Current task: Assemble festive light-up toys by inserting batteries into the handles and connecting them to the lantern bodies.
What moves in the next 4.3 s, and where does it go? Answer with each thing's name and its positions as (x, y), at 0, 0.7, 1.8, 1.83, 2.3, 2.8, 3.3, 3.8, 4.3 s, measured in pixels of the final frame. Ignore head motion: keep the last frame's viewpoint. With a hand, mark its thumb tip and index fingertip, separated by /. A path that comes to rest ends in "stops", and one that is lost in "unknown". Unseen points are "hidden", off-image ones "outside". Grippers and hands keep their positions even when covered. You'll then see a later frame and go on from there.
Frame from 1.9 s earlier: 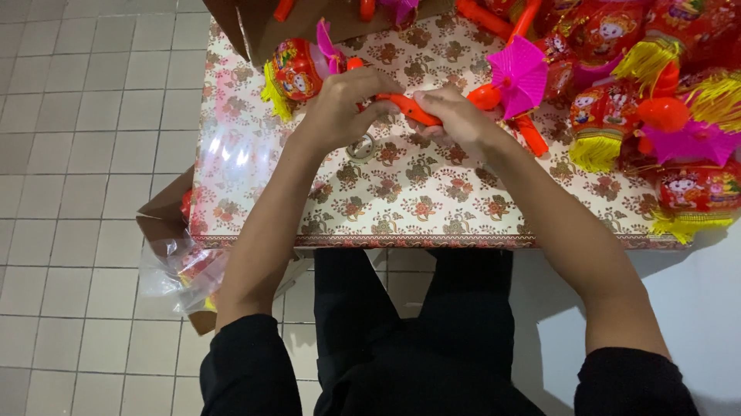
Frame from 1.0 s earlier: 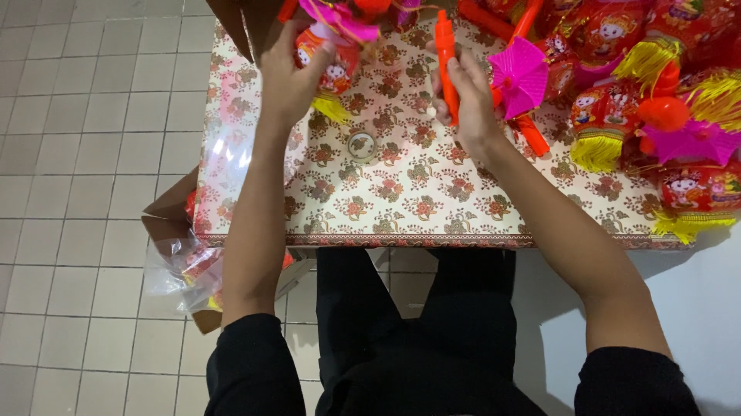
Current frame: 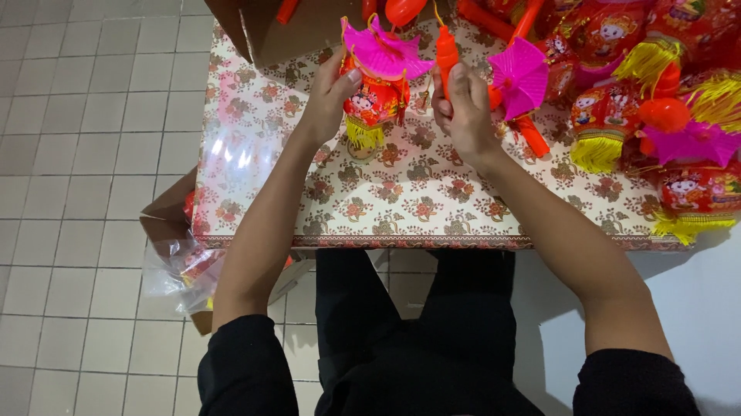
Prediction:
red lantern with pink canopy and yellow tassel: (375, 95) (339, 63) (298, 64) stops
orange plastic lantern handle: (448, 67) (431, 67) (417, 90) (418, 91) (410, 98) (410, 98) (414, 96) stops
left hand: (360, 68)/(375, 37) (348, 53)/(329, 24) (406, 86)/(401, 42) (409, 96)/(408, 49) (401, 103)/(403, 82) (397, 104)/(402, 80) (399, 100)/(400, 85) (393, 99)/(394, 87) (400, 101)/(391, 92)
right hand: (455, 68)/(437, 89) (431, 77)/(419, 76) (422, 89)/(423, 100) (422, 89)/(424, 101) (413, 99)/(412, 88) (410, 104)/(409, 81) (408, 106)/(412, 81) (414, 105)/(415, 77) (408, 108)/(410, 87)

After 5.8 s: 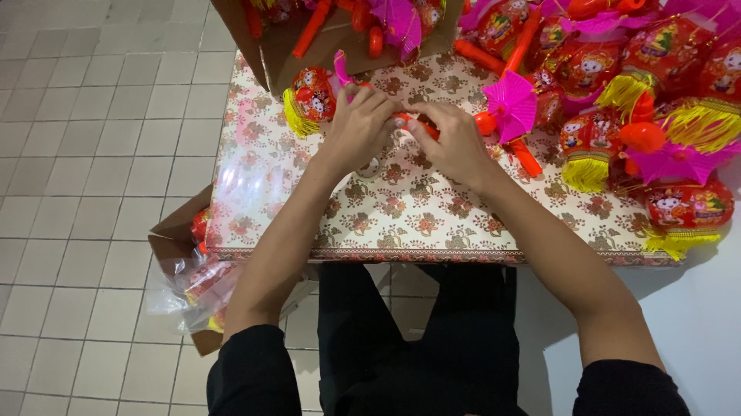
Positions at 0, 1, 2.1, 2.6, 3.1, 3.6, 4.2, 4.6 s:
orange plastic lantern handle: (417, 124) (416, 125) (389, 159) (393, 154) (400, 148) (413, 135) (409, 121) (406, 119)
left hand: (407, 120)/(397, 113) (405, 116)/(393, 118) (371, 88)/(369, 71) (371, 87)/(368, 69) (375, 90)/(370, 69) (383, 100)/(382, 84) (401, 130)/(403, 117) (401, 126)/(403, 112)
right hand: (408, 123)/(407, 112) (405, 133)/(408, 117) (385, 173)/(356, 160) (396, 177)/(389, 152) (383, 168)/(365, 164) (386, 158)/(383, 144) (407, 129)/(407, 115) (404, 127)/(409, 113)

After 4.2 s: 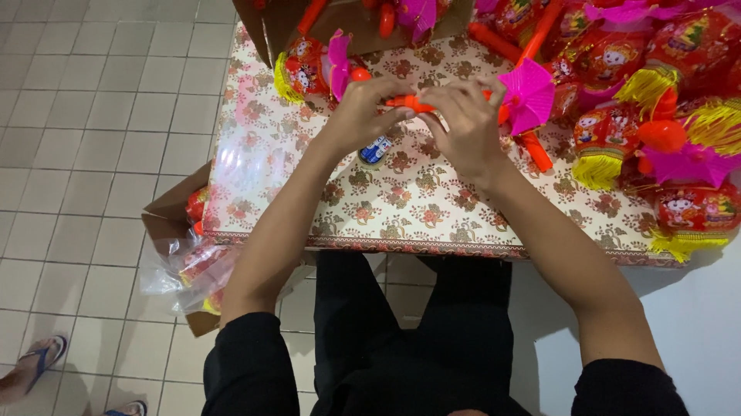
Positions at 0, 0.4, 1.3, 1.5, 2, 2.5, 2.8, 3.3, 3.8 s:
orange plastic lantern handle: (421, 105) (418, 102) (420, 99) (419, 104) (427, 100) (431, 80) (431, 84) (431, 85) (427, 95)
left hand: (412, 114)/(415, 100) (413, 110)/(415, 95) (404, 106)/(407, 93) (405, 111)/(409, 92) (405, 106)/(406, 88) (399, 92)/(399, 76) (401, 91)/(400, 72) (398, 90)/(398, 69) (405, 97)/(404, 83)
right hand: (418, 113)/(420, 98) (416, 110)/(423, 96) (424, 103)/(429, 91) (430, 102)/(435, 100) (434, 99)/(435, 87) (466, 77)/(470, 63) (475, 65)/(470, 68) (468, 69)/(457, 85) (445, 86)/(446, 93)

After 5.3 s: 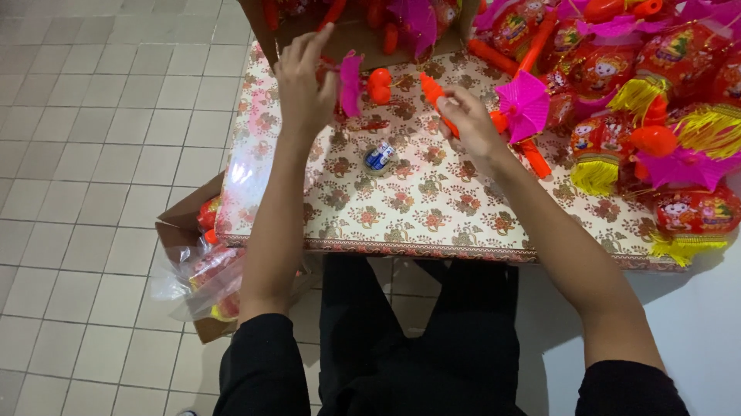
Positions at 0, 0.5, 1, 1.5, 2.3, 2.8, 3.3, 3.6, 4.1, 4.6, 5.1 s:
red lantern with pink canopy and yellow tassel: (322, 81) (337, 68) (374, 83) (377, 85) (423, 96) (509, 93) (624, 83) (623, 75) (629, 78) (613, 92) (595, 100)
orange plastic lantern handle: (441, 104) (455, 96) (466, 78) (456, 83) (468, 80) (562, 86) (667, 90) (661, 76) hidden hidden hidden
left hand: (329, 68)/(332, 29) (356, 81)/(333, 51) (349, 65)/(362, 47) (349, 64)/(352, 31) (386, 81)/(391, 51) (487, 99)/(468, 52) (602, 79)/(562, 33) (600, 75)/(565, 35) (601, 83)/(572, 33) (593, 94)/(574, 45) (573, 117)/(561, 46)
right hand: (442, 100)/(434, 104) (461, 89)/(434, 90) (468, 86)/(451, 85) (455, 92)/(440, 95) (447, 102)/(474, 49) (501, 95)/(561, 36) (600, 89)/(664, 51) (600, 82)/(650, 50) (598, 94)/(645, 71) (596, 102)/(627, 77) (589, 117)/(617, 86)

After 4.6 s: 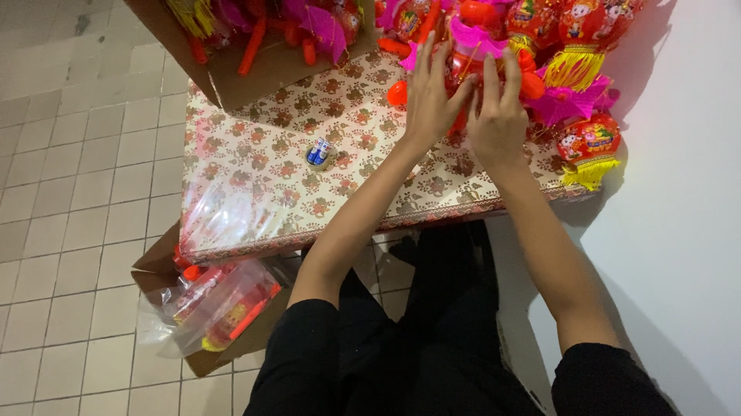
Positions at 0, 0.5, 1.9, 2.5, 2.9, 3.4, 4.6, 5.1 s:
red lantern with pink canopy and yellow tassel: (465, 69) (457, 81) (387, 82) stops
red lantern with pink canopy and yellow tassel: (345, 23) (345, 23) (345, 23) (296, 102) (327, 67) (349, 66) (340, 70) (320, 92)
orange plastic lantern handle: hidden hidden hidden hidden hidden (314, 89) (269, 101) (263, 126)
left hand: (477, 75)/(450, 37) (472, 98)/(437, 40) (294, 72)/(287, 56) (254, 68)/(259, 71) (278, 74)/(293, 80) (290, 83)/(296, 71) (244, 64)/(244, 56) (251, 67)/(269, 63)
right hand: (477, 81)/(491, 55) (478, 95)/(492, 64) (313, 155)/(322, 142) (325, 139)/(325, 127) (318, 120)/(364, 62) (345, 93)/(382, 59) (342, 100)/(374, 70) (342, 126)/(352, 91)

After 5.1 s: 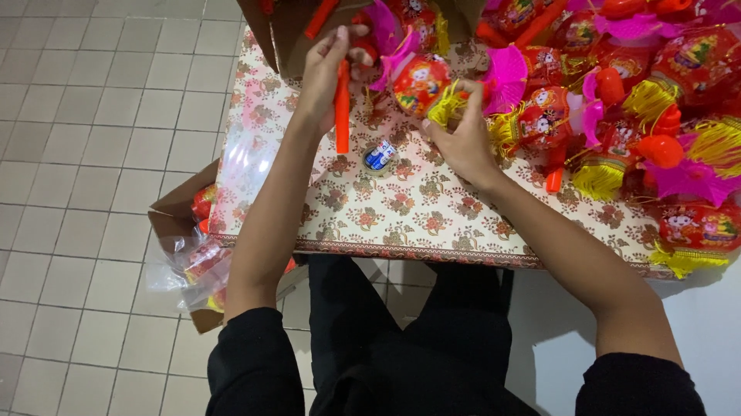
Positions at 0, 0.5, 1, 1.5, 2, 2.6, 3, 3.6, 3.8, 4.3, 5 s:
orange plastic lantern handle: (343, 106) (414, 80) (457, 111) (437, 108) (428, 103) (424, 109) (431, 116) (425, 123) (431, 120) (427, 125) (425, 126)
left hand: (346, 34)/(367, 32) (392, 62)/(391, 28) (430, 105)/(432, 100) (414, 87)/(415, 87) (405, 79)/(404, 80) (411, 91)/(410, 92) (379, 82)/(386, 80) (357, 115)/(366, 112) (360, 119)/(375, 112) (366, 127)/(372, 118) (381, 139)/(387, 126)
right hand: (427, 124)/(451, 87) (434, 113)/(437, 82) (464, 106)/(449, 121) (438, 128)/(443, 101) (445, 111)/(446, 91) (432, 121)/(428, 98) (431, 127)/(436, 106) (425, 127)/(428, 113) (429, 124)/(432, 111) (430, 127)/(429, 115) (424, 137)/(424, 120)

